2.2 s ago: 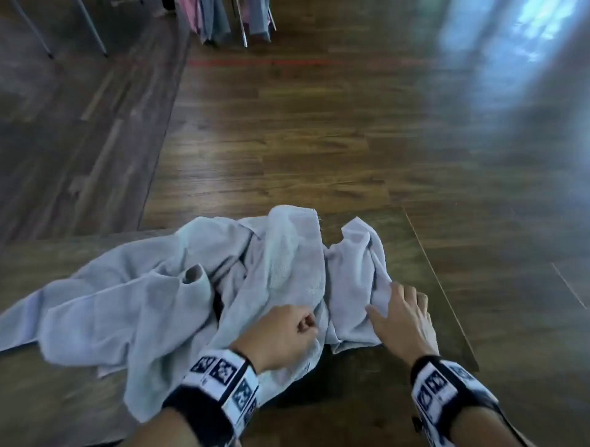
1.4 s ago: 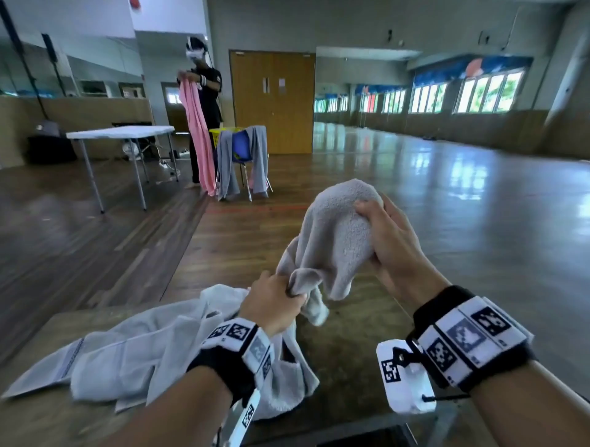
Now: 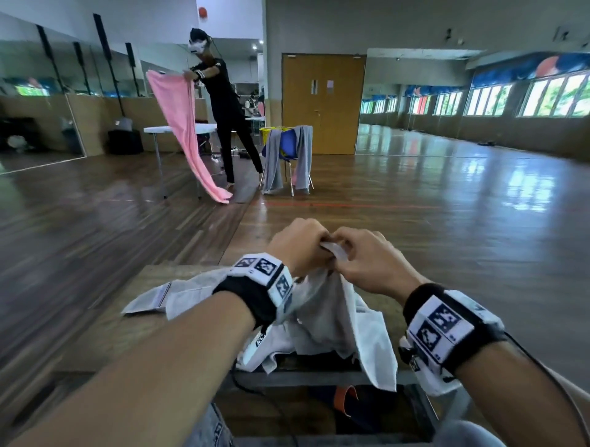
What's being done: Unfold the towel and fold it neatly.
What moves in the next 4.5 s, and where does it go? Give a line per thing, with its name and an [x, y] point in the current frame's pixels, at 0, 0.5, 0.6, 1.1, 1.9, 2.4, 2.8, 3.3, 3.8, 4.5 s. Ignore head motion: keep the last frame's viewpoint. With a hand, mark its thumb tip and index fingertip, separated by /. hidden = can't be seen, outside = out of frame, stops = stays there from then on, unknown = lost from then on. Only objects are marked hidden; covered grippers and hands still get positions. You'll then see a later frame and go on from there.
light grey towel with checkered stripe: [339, 309] [355, 311] [356, 312] [374, 311] [381, 332] [376, 220] [367, 231] [377, 262] [410, 290] [384, 346]
left hand: [332, 252]/[322, 259] [337, 252]/[337, 263] [355, 256]/[349, 266] [310, 262]/[305, 273] [376, 293]/[359, 294] [330, 206]/[331, 213] [331, 208]/[333, 214] [323, 252]/[325, 258] [345, 249]/[338, 266] [355, 279]/[341, 288]
right hand: [329, 259]/[330, 249] [359, 258]/[359, 249] [370, 249]/[366, 253] [443, 277]/[436, 278] [392, 306]/[401, 311] [422, 205]/[418, 204] [415, 218]/[410, 216] [434, 261]/[428, 260] [492, 268]/[493, 282] [466, 327]/[463, 333]

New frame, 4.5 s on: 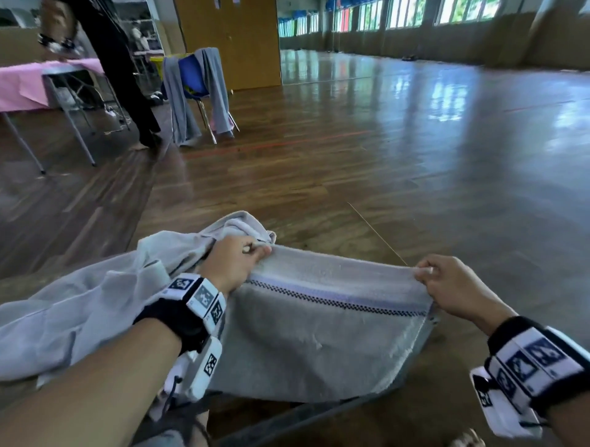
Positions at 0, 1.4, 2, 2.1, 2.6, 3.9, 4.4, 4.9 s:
light grey towel with checkered stripe: [323, 323] [325, 322] [324, 324] [325, 328] [329, 325] [329, 326] [328, 326] [323, 303]
left hand: [269, 244]/[253, 261] [342, 257]/[329, 251] [346, 250]/[340, 252] [344, 249]/[342, 251] [345, 250]/[342, 251] [342, 248]/[337, 250] [349, 259]/[340, 275] [297, 246]/[289, 247]
right hand: [418, 272]/[416, 282] [328, 247]/[330, 247] [348, 253]/[353, 243] [346, 253]/[352, 247] [349, 260]/[348, 252] [346, 254]/[346, 250] [342, 254]/[339, 251] [399, 224]/[397, 226]

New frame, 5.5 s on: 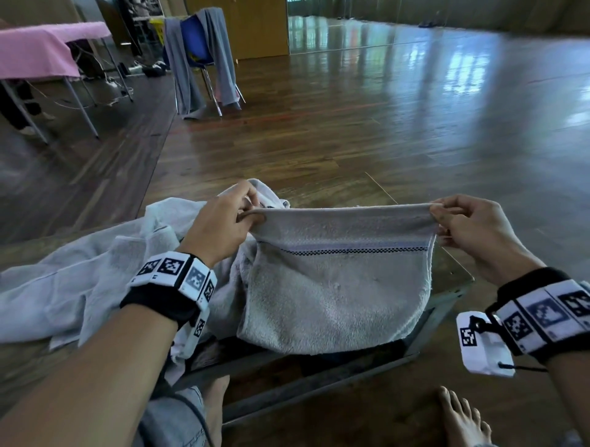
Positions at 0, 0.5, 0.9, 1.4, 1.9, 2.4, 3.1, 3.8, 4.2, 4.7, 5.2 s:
light grey towel with checkered stripe: [339, 277] [373, 195] [369, 229] [375, 243] [381, 291] [375, 278] [355, 281] [367, 179] [356, 241] stops
left hand: [261, 216]/[257, 209] [281, 143]/[280, 144] [300, 247]/[294, 245] [301, 252]/[294, 250] [300, 285]/[300, 291] [311, 241]/[306, 245] [285, 260]/[279, 261] [280, 183]/[283, 172] [280, 251]/[273, 255] [290, 254]/[269, 259] [285, 250]/[276, 249]
right hand: [429, 208]/[429, 212] [486, 150]/[490, 152] [470, 242]/[475, 252] [480, 248]/[481, 251] [475, 276]/[478, 284] [449, 247]/[452, 255] [415, 256]/[423, 256] [462, 185]/[460, 175] [423, 253]/[434, 252] [433, 258]/[439, 260] [443, 257]/[450, 255]

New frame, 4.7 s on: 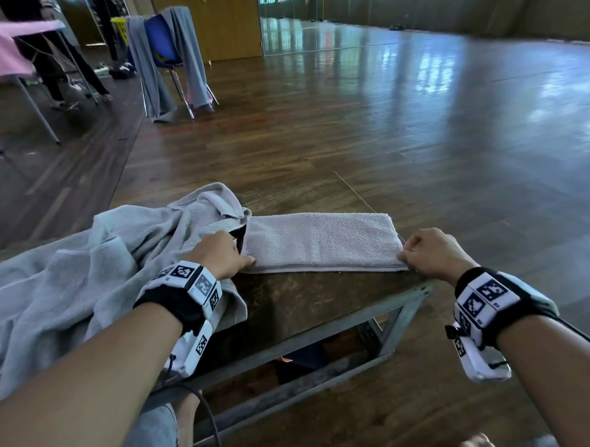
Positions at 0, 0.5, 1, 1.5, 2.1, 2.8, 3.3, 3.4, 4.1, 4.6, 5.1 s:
light grey towel with checkered stripe: [323, 242] [323, 244] [324, 264] [326, 277] [323, 278] [325, 277] [320, 281] [316, 275] [320, 243] [316, 239] [297, 289]
left hand: [253, 260]/[230, 266] [247, 256]/[236, 255] [275, 293]/[276, 287] [314, 276]/[313, 252] [306, 306]/[294, 248] [304, 305]/[288, 248] [280, 260]/[270, 244] [280, 260]/[266, 251] [268, 277]/[294, 263] [283, 236]/[283, 238] [273, 267]/[255, 281]
right hand: [398, 256]/[404, 258] [407, 255]/[414, 253] [370, 269]/[382, 283] [316, 283]/[316, 249] [329, 303]/[347, 248] [337, 290]/[378, 241] [343, 274]/[353, 248] [349, 268]/[356, 239] [354, 269]/[332, 245] [330, 324]/[318, 241] [317, 276]/[318, 271]

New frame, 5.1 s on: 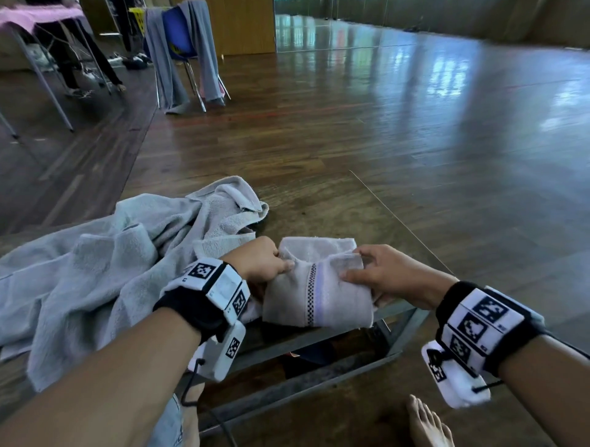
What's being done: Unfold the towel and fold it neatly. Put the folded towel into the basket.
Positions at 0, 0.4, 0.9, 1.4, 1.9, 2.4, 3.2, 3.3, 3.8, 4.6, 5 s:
light grey towel with checkered stripe: [317, 284] [322, 277] [322, 270] [323, 265] [323, 272] [322, 268] [323, 269] [323, 269] [328, 267] [212, 246] outside
left hand: [293, 261]/[275, 274] [291, 249]/[280, 254] [296, 242]/[281, 245] [308, 248]/[292, 235] [324, 272]/[312, 241] [316, 259]/[305, 233] [314, 258]/[287, 233] [314, 257]/[282, 233] [309, 258]/[286, 258] [173, 225]/[196, 218] outside
right hand: [338, 272]/[339, 267] [348, 250]/[356, 256] [338, 241]/[346, 230] [359, 256]/[370, 270] [324, 249]/[314, 236] [322, 277]/[327, 236] [322, 291]/[345, 232] [324, 291]/[346, 232] [333, 293]/[352, 232] [279, 242]/[291, 200] outside

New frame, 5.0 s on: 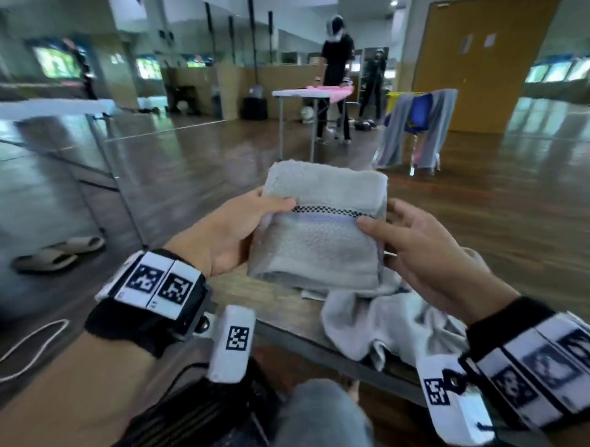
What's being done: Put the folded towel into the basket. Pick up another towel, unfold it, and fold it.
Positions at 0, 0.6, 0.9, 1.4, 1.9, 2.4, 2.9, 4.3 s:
light grey towel with checkered stripe: [321, 226] [171, 444] outside outside outside hidden hidden hidden
light grey towel: [406, 318] [406, 318] [406, 318] [406, 318] [406, 318] [406, 318] [406, 318] [440, 310]
left hand: [298, 206]/[309, 200] outside/[149, 446] outside outside outside [270, 260]/[267, 273] [482, 322]/[472, 326] [471, 301]/[463, 305]
right hand: [362, 225]/[359, 210] [185, 416]/[201, 405] outside/[212, 432] outside [224, 444]/[226, 443] [309, 218]/[307, 228] [524, 336]/[522, 339] [519, 343]/[527, 353]

